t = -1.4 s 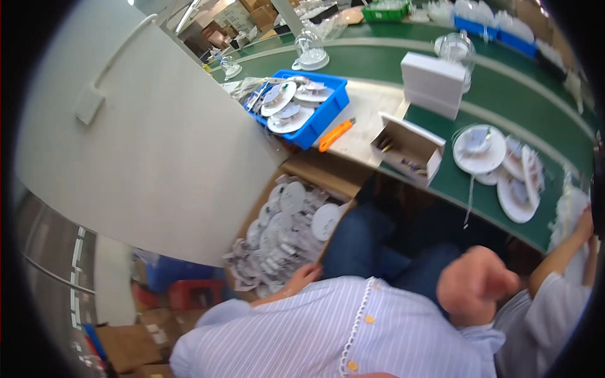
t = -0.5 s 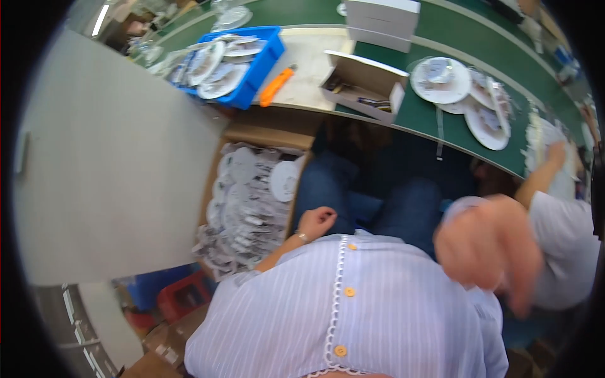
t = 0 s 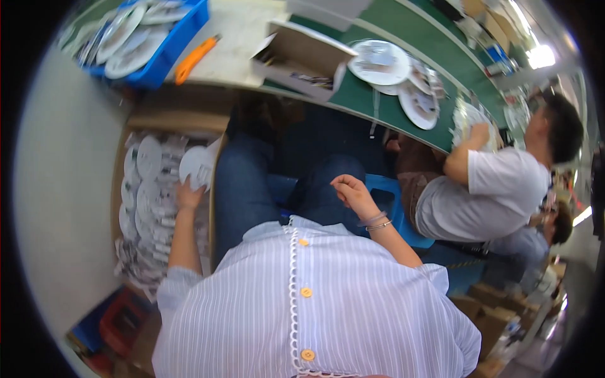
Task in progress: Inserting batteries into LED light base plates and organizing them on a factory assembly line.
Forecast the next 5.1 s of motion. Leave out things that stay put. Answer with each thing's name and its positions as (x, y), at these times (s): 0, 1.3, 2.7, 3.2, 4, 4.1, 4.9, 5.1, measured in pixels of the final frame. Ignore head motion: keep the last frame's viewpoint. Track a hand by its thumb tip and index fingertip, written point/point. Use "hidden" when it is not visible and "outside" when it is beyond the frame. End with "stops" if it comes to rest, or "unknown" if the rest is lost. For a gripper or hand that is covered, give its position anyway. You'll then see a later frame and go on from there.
white round LED base plate: (197, 168) (171, 159) (258, 139) (266, 125) (308, 137) (308, 143) (299, 143) (302, 148)
gold and blue battery: hidden hidden (312, 49) (330, 99) (362, 128) (359, 124) (334, 135) (334, 138)
gold and blue battery: hidden hidden (315, 60) (349, 122) (369, 155) (370, 154) (341, 164) (340, 167)
gold and blue battery: hidden hidden (323, 60) (358, 117) (359, 161) (361, 159) (349, 159) hidden
left hand: (204, 187)/(189, 175) (162, 176)/(169, 162) (225, 148)/(246, 134) (263, 154)/(272, 128) (245, 136)/(272, 124) (263, 139)/(283, 129) (291, 148)/(290, 141) (293, 152)/(292, 143)
right hand: (336, 184)/(332, 185) (334, 81)/(328, 74) (314, 46)/(309, 44) (342, 96)/(327, 104) (355, 133)/(342, 127) (356, 129)/(344, 127) (337, 133)/(324, 135) (331, 145)/(327, 140)

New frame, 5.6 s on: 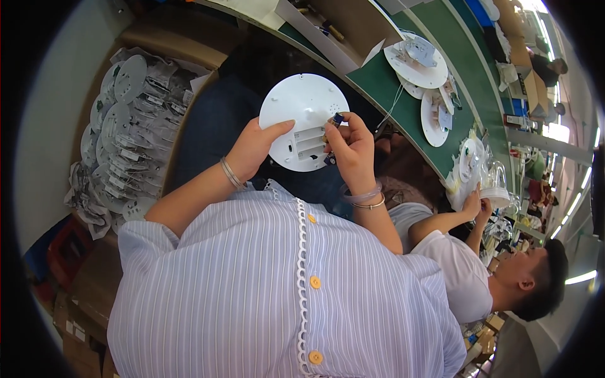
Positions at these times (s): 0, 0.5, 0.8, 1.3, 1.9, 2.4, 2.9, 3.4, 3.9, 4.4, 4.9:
white round LED base plate: (302, 120) (303, 123) (301, 123) (299, 123) (296, 111) (297, 119) (298, 128) (297, 133) (295, 137) (298, 123) (297, 122)
gold and blue battery: (334, 124) (331, 124) (323, 127) (312, 132) (300, 119) (304, 131) (305, 140) (300, 145) (296, 147) (303, 130) (304, 130)
gold and blue battery: (331, 158) (326, 155) (327, 158) (351, 151) (381, 142) (376, 140) hidden hidden hidden (360, 138) (323, 139)
gold and blue battery: hidden hidden hidden hidden (383, 152) (368, 163) hidden hidden hidden (369, 152) hidden
right hand: (328, 128)/(330, 120) (326, 126)/(332, 118) (325, 128)/(325, 121) (321, 132)/(325, 124) (379, 130)/(367, 120) (357, 137)/(359, 133) (322, 142)/(350, 120) (316, 148)/(342, 142) (313, 149)/(337, 141) (357, 117)/(359, 114) (329, 129)/(333, 131)

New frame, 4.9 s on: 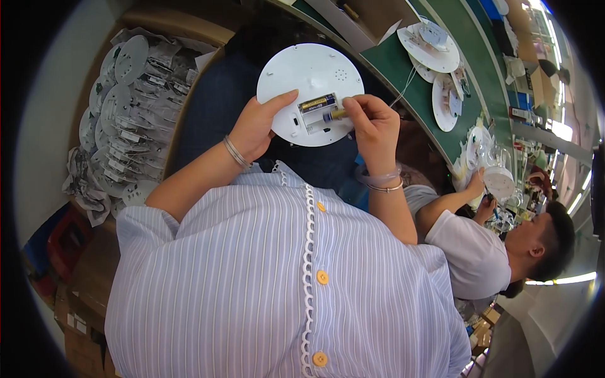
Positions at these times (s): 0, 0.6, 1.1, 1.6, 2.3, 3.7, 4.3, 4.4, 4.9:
gold and blue battery: (315, 106) (315, 106) (311, 113) (307, 108) (292, 104) (299, 110) (308, 97) (306, 96) (314, 106)
gold and blue battery: (336, 114) (322, 121) (311, 124) (308, 119) (292, 114) (299, 121) (307, 109) (305, 107) (313, 116)
gold and blue battery: hidden hidden hidden (343, 150) hidden hidden (348, 145) (353, 139) (350, 114)
right hand: (343, 104)/(345, 107) (325, 130)/(326, 118) (349, 116)/(364, 97) (343, 114)/(337, 113) (329, 116)/(326, 112) (324, 126)/(323, 119) (351, 105)/(340, 106) (362, 106)/(349, 104) (341, 123)/(344, 105)

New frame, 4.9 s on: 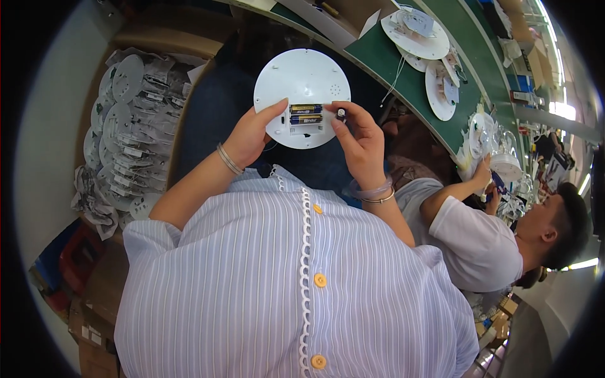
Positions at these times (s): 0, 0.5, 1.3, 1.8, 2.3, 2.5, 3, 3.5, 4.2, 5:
white round LED base plate: (302, 98) (299, 92) (300, 87) (245, 58) (120, 54) (88, 160) (541, 335) (87, 185) (356, 92) (463, 67)
gold and blue battery: (305, 109) (303, 103) (303, 100) (240, 64) (101, 89) (63, 176) (97, 218) (107, 172) hidden hidden
gold and blue battery: (305, 119) (304, 114) (304, 111) (245, 75) (114, 98) (84, 166) (78, 261) (84, 200) hidden hidden
gold and blue battery: (341, 113) (307, 123) (304, 122) (249, 87) (126, 107) (106, 159) (83, 193) (66, 231) hidden hidden
left hand: (285, 100)/(289, 93) (277, 95)/(285, 88) (276, 96)/(284, 88) (202, 75)/(229, 58) (91, 119)/(96, 91) (70, 220)/(55, 174) (98, 228)/(53, 140) (142, 146)/(129, 95) (319, 110)/(339, 103) (159, 150)/(165, 137)
right hand: (333, 124)/(334, 105) (321, 132)/(326, 114) (317, 125)/(328, 101) (285, 162)/(282, 164) (300, 162)/(286, 164) (297, 161)/(297, 179) (304, 181)/(277, 181) (305, 181)/(277, 179) (394, 133)/(376, 117) (462, 76)/(450, 66)

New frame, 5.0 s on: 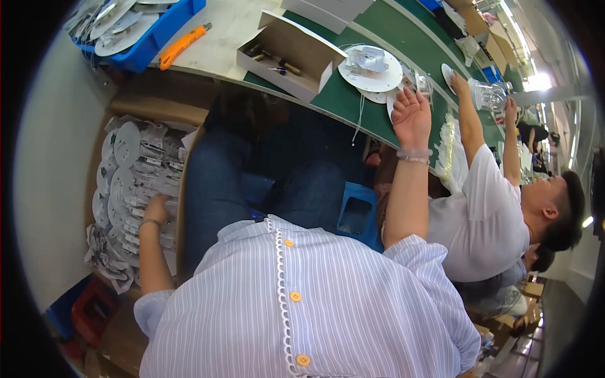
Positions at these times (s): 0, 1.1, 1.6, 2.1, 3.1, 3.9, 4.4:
white round LED base plate: hidden hidden hidden (130, 198) (237, 180) (286, 154) (288, 154)
gold and blue battery: hidden hidden hidden (322, 80) (308, 154) (334, 154) (337, 163)
gold and blue battery: hidden hidden hidden (340, 119) (313, 163) (331, 177) (340, 184)
left hand: (164, 211)/(169, 198) (182, 227)/(184, 223) (179, 204)/(180, 198) (153, 210)/(154, 210) (220, 159)/(229, 158) (256, 146)/(264, 149) (275, 179)/(289, 166)
right hand: (418, 95)/(404, 89) (286, 72)/(287, 66) (279, 59)/(275, 49) (328, 95)/(324, 92) (302, 162)/(297, 159) (332, 151)/(320, 154) (337, 158)/(327, 170)

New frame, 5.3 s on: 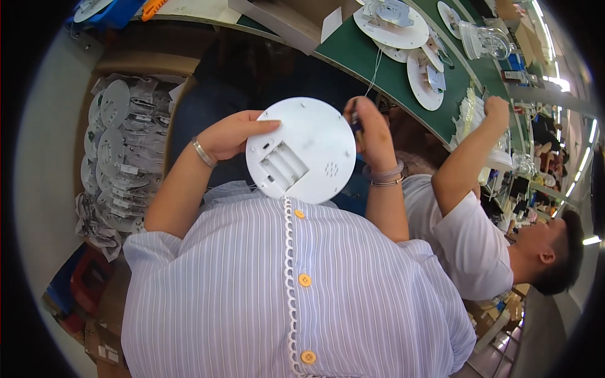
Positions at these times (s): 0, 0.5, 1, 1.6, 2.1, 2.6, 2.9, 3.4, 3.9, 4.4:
white round LED base plate: (301, 150) (292, 109) (292, 105) (294, 112) (290, 112) (293, 118) (294, 115) (293, 111) (293, 104) (288, 103)
gold and blue battery: (354, 118) (306, 118) (300, 115) (297, 123) (294, 120) (297, 124) (298, 122) (298, 120) (294, 114) (288, 113)
gold and blue battery: (337, 133) (334, 126) (359, 120) (358, 121) (357, 121) (332, 120) (315, 127) (296, 136) (292, 124) (290, 124)
left hand: (276, 122)/(285, 122) (271, 105)/(277, 107) (271, 107)/(276, 104) (277, 119)/(281, 112) (272, 112)/(280, 112) (274, 114)/(282, 118) (272, 113)/(282, 116) (276, 115)/(280, 111) (270, 111)/(273, 104) (279, 122)/(275, 102)
right hand: (363, 104)/(349, 111) (314, 122)/(315, 115) (331, 114)/(352, 93) (310, 121)/(322, 114) (351, 107)/(351, 117) (343, 106)/(332, 121) (318, 126)/(319, 121) (294, 142)/(296, 130) (327, 111)/(328, 105) (321, 110)/(318, 105)

